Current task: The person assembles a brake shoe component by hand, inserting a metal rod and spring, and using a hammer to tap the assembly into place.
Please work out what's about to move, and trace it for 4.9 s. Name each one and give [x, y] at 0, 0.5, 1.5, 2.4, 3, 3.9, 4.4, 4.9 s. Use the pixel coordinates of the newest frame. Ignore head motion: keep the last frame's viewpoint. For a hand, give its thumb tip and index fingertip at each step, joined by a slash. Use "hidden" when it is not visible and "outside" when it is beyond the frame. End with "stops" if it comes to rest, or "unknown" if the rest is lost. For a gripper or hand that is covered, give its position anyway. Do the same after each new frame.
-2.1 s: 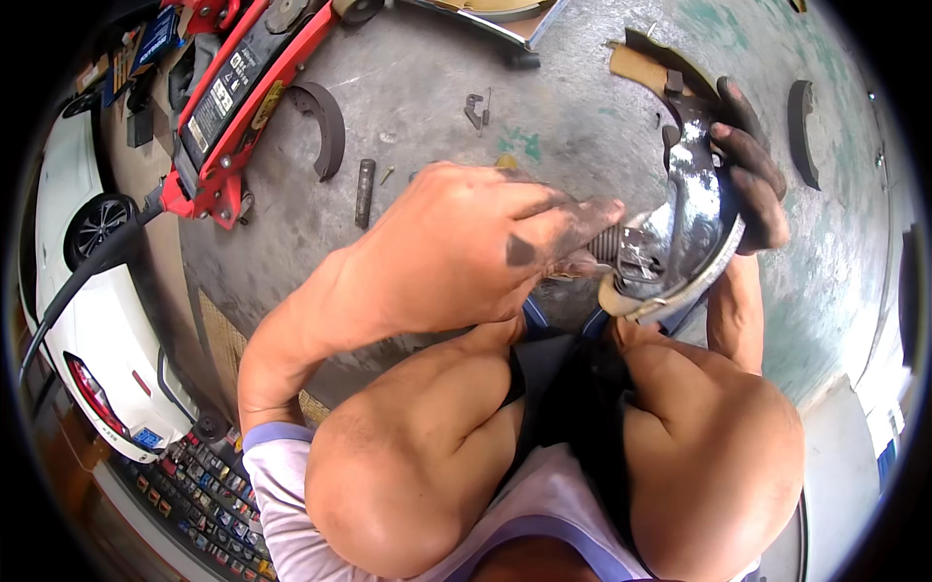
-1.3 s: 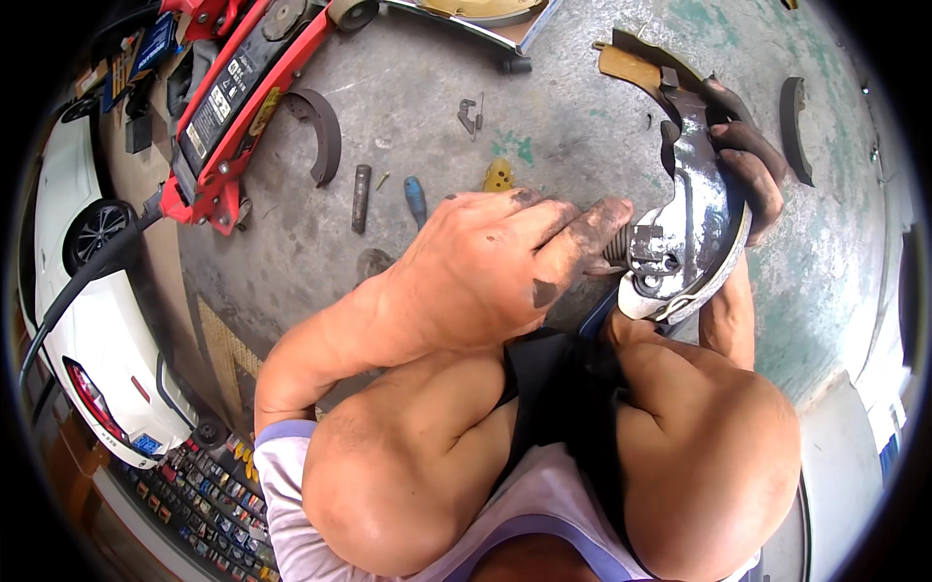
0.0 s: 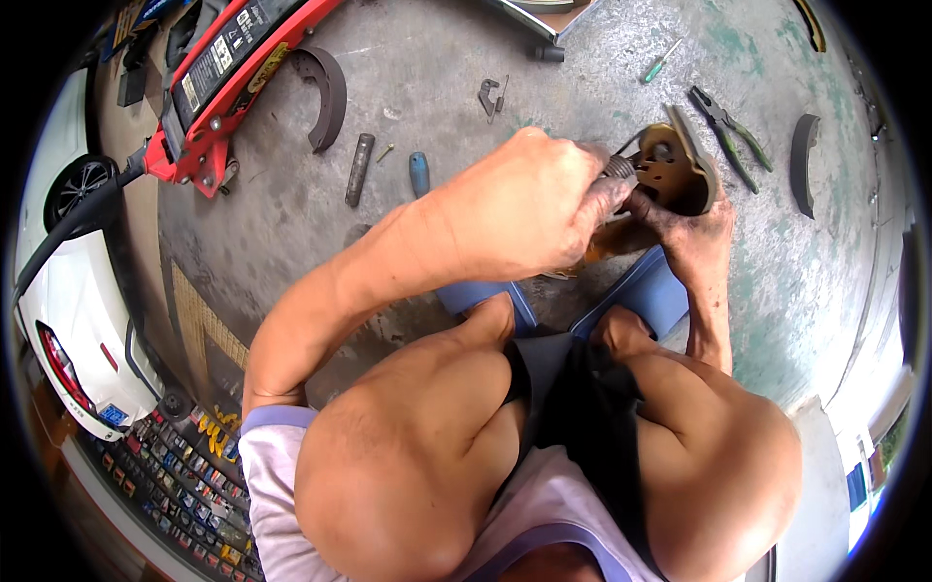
yellow brake shoe with metal lever: [681, 186] [684, 184] [655, 197] [648, 218] [636, 227] [625, 236] [614, 244] [613, 240]
metal adjuster rod with coil spring: [615, 172] [610, 156] [559, 173] [544, 195] [526, 219] [511, 234] [503, 247] [537, 218]
left hand: [614, 199]/[584, 196] [614, 174]/[584, 178] [594, 148]/[587, 169] [585, 161]/[581, 176] [581, 193]/[577, 184] [568, 208]/[565, 205] [565, 224]/[560, 227] [566, 233]/[553, 230]
right hand: [628, 194]/[668, 154] [630, 196]/[659, 166] [627, 212]/[658, 171] [620, 237]/[652, 178] [598, 254]/[606, 187] [594, 256]/[623, 201] [595, 262]/[613, 226] [586, 257]/[606, 219]

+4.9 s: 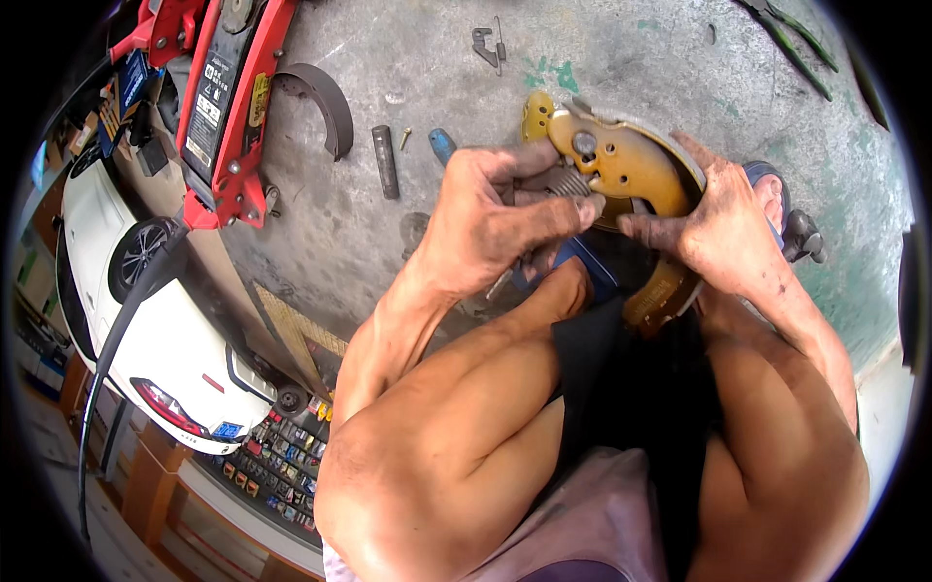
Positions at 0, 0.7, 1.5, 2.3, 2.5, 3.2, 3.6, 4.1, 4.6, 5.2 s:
yellow brake shoe with metal lever: [670, 189] [667, 184] [663, 178] [713, 149] [751, 151] [748, 154] [736, 153] [733, 151] [732, 140] [668, 120]
metal adjuster rod with coil spring: [561, 189] [554, 184] [552, 185] [605, 199] [591, 235] [631, 227] [630, 225] [640, 225] [652, 232] [642, 204]
left hand: [600, 202]/[587, 197] [591, 203]/[588, 176] [581, 207]/[586, 178] [605, 235]/[665, 210] [637, 267]/[679, 235] [657, 288]/[667, 205] [647, 288]/[661, 222] [658, 305]/[672, 224] [674, 276]/[683, 208] [652, 225]/[641, 182]
right hand: [640, 218]/[657, 163] [633, 210]/[657, 139] [630, 210]/[660, 125] [706, 127]/[724, 112] [743, 128]/[755, 127] [748, 162]/[769, 165] [740, 155]/[765, 157] [726, 133]/[755, 132] [717, 116]/[740, 100] [685, 129]/[673, 73]

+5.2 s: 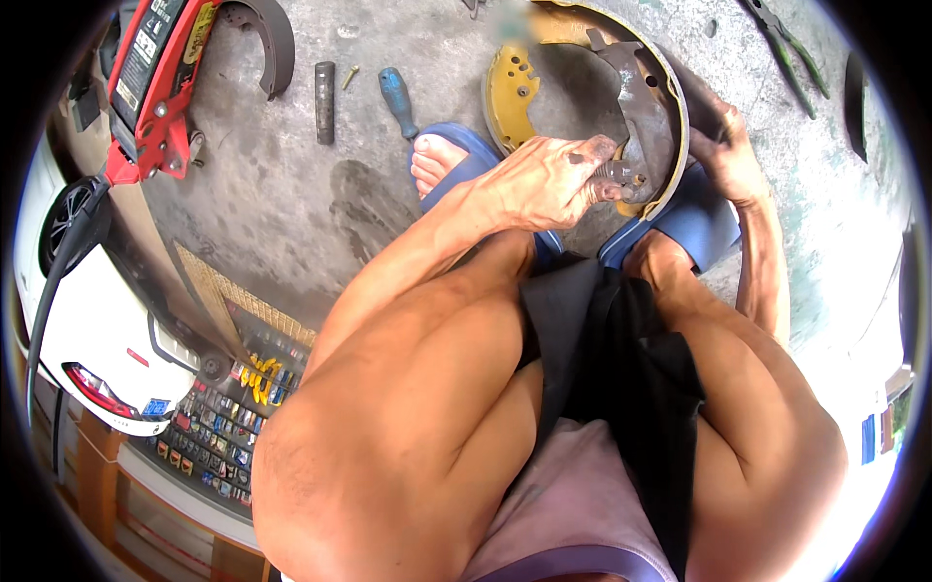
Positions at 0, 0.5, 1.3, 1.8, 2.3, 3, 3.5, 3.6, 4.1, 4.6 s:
yellow brake shoe with metal lever: [648, 95] [638, 106] [628, 104] [643, 91] [655, 98] [642, 97] [662, 86] [658, 83] [674, 50] [667, 49]
metal adjuster rod with coil spring: [607, 172] [604, 157] [589, 163] [602, 162] [617, 166] [618, 163] [631, 169] [622, 155] [640, 113] [632, 111]
left hand: [615, 194]/[608, 150] [616, 178]/[594, 148] [601, 184]/[570, 154] [611, 174]/[577, 149] [620, 190]/[598, 148] [619, 184]/[598, 144] [638, 178]/[604, 154] [634, 177]/[603, 150] [613, 120]/[609, 96] [607, 117]/[598, 96]
right hand: [664, 107]/[663, 52] [652, 90]/[644, 69] [650, 81]/[640, 39] [663, 90]/[662, 59] [655, 106]/[655, 62] [660, 97]/[654, 58] [676, 93]/[678, 65] [677, 91]/[675, 63] [685, 63]/[675, 41] [658, 60]/[680, 41]

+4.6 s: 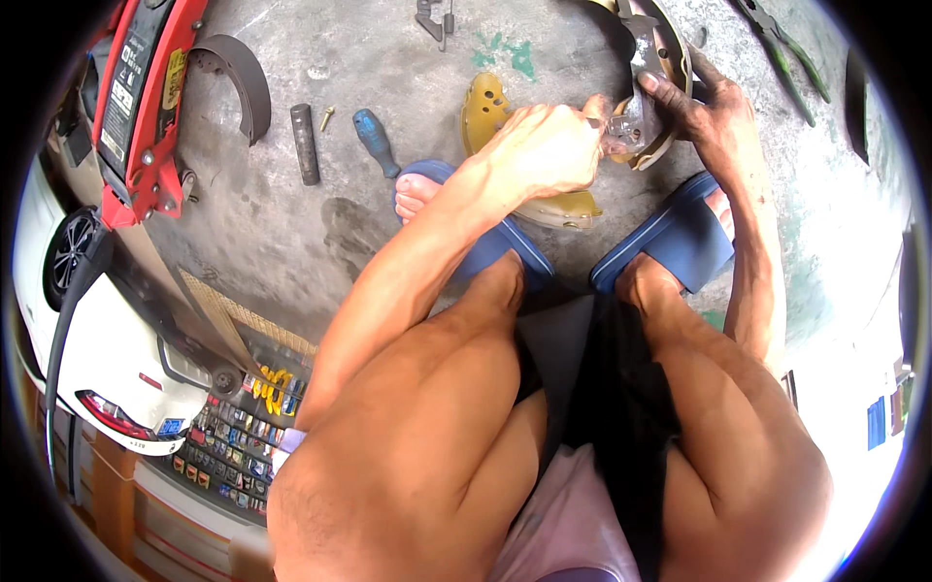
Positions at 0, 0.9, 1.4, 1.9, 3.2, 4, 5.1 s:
metal adjuster rod with coil spring: [616, 131] [607, 125] [602, 130] [593, 124] stops
left hand: [590, 141]/[580, 117] [588, 133]/[571, 115] [598, 151]/[581, 112] [568, 142]/[568, 112] [536, 153]/[554, 121] [553, 152]/[562, 113] [570, 145]/[576, 119]
right hand: [641, 77]/[665, 49] [632, 145]/[654, 145] [627, 138]/[657, 143] [631, 140]/[658, 149] [636, 133]/[662, 122] stops

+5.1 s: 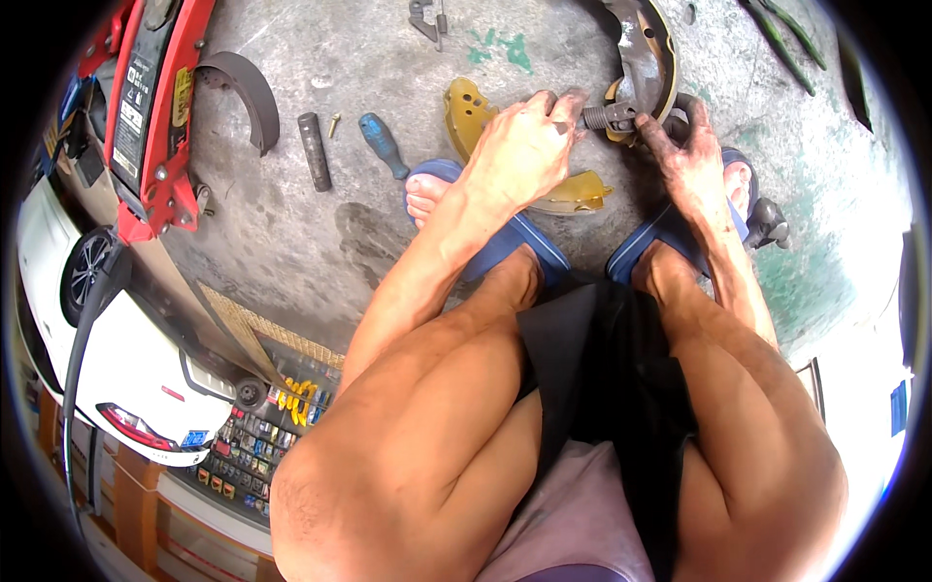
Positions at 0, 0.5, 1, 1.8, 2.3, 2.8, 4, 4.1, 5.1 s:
yellow brake shoe with metal lever: [642, 51] [638, 59] [639, 61] [640, 38] [663, 33] [692, 19] [681, 37] [680, 38] [685, 45]
metal adjuster rod with coil spring: [590, 118] [592, 118] [596, 119] [607, 101] [601, 104] [583, 80] [567, 104] [570, 108] [558, 122]
left hand: [574, 136]/[578, 109] [595, 146]/[586, 102] [587, 135]/[577, 107] [585, 113]/[587, 90] [610, 115]/[602, 91] [587, 86]/[588, 55] [582, 124]/[560, 66] [585, 127]/[563, 65] [569, 131]/[574, 76]
right hand: [640, 119]/[663, 106] [636, 120]/[657, 110] [634, 121]/[660, 110] [649, 49]/[668, 22] [685, 17]/[689, 21] outside outside outside outside

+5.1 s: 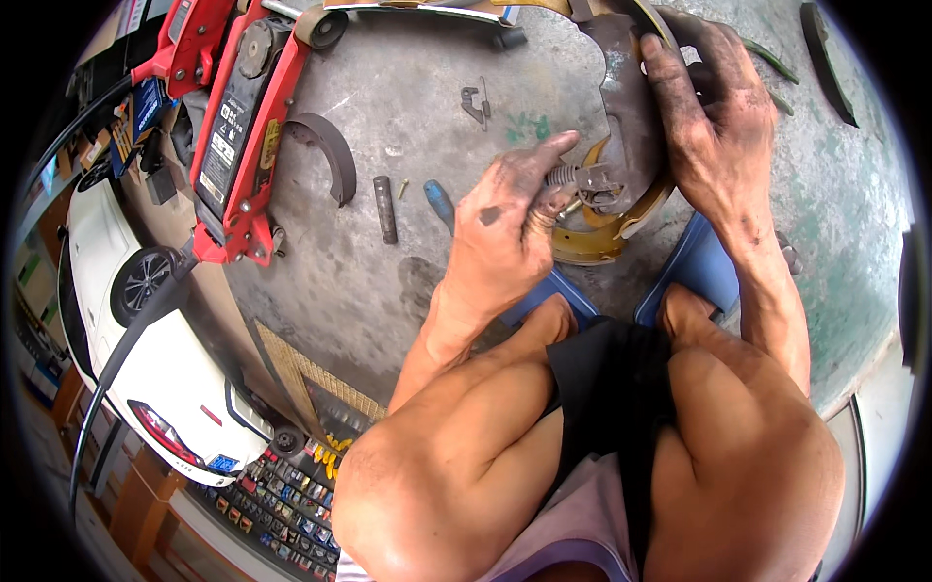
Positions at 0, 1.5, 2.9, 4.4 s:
yellow brake shoe with metal lever: [631, 105] [611, 117] [621, 154] [622, 156]
metal adjuster rod with coil spring: [559, 178] [553, 198] [569, 235] [582, 237]
left hand: [568, 183]/[567, 144] [596, 225]/[578, 173] [604, 254]/[582, 205] [593, 260]/[578, 233]
right hand: [665, 49]/[673, 24] [640, 59]/[644, 19] [599, 99]/[602, 104] [618, 105]/[601, 123]

